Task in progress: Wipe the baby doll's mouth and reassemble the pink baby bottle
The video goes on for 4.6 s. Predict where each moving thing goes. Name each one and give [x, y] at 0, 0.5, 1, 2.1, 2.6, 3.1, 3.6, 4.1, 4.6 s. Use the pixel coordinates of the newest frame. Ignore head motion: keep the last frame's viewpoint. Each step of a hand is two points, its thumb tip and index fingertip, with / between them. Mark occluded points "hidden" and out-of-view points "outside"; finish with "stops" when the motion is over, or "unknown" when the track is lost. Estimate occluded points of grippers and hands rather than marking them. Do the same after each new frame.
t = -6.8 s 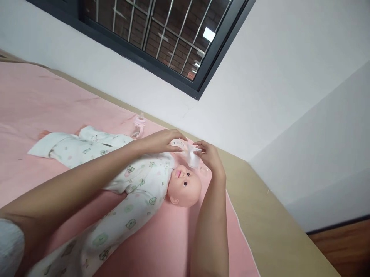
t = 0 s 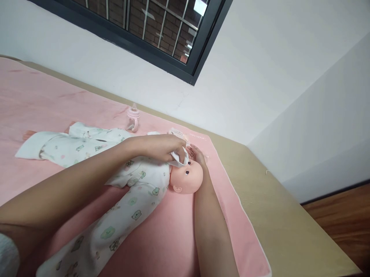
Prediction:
white tissue: [179, 158] [184, 149] [183, 152] [175, 132] [198, 135] [198, 144] [182, 135] stops
left hand: [169, 155]/[180, 167] [172, 148]/[183, 156] [169, 150]/[179, 161] [166, 131]/[174, 133] [143, 108]/[146, 102] [136, 101]/[139, 100] [131, 98]/[133, 98] [128, 96]/[131, 97] [113, 80]/[110, 74]

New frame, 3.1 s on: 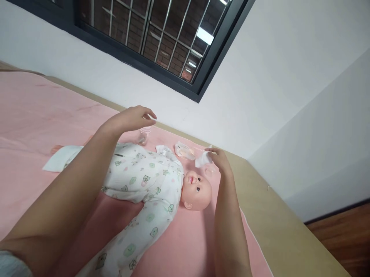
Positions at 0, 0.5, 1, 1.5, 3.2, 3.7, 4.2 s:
white tissue: [203, 159] [187, 149] [187, 150] [187, 150] [187, 150] [187, 150] hidden
pink baby bottle: [144, 135] [144, 135] [144, 135] [144, 135] [158, 127] [181, 152] [180, 160]
clear bottle cap: [210, 171] [210, 171] [210, 171] [210, 169] hidden [265, 158] [220, 149]
left hand: [155, 122]/[155, 120] [151, 120]/[151, 118] [148, 117]/[149, 116] [141, 107]/[136, 99] [161, 130]/[159, 119] [179, 158]/[189, 133] [185, 164]/[189, 134]
right hand: [210, 153]/[205, 149] [195, 149]/[194, 146] [211, 157]/[209, 153] [206, 172]/[212, 164] unknown

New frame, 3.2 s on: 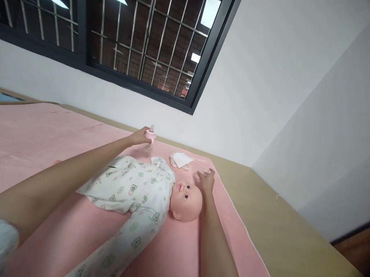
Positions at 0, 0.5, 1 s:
pink baby bottle: [149, 139] [165, 160] [162, 167]
clear bottle cap: hidden [183, 145] [160, 144]
left hand: [152, 142]/[151, 132] [163, 165]/[174, 142] [166, 169]/[172, 143]

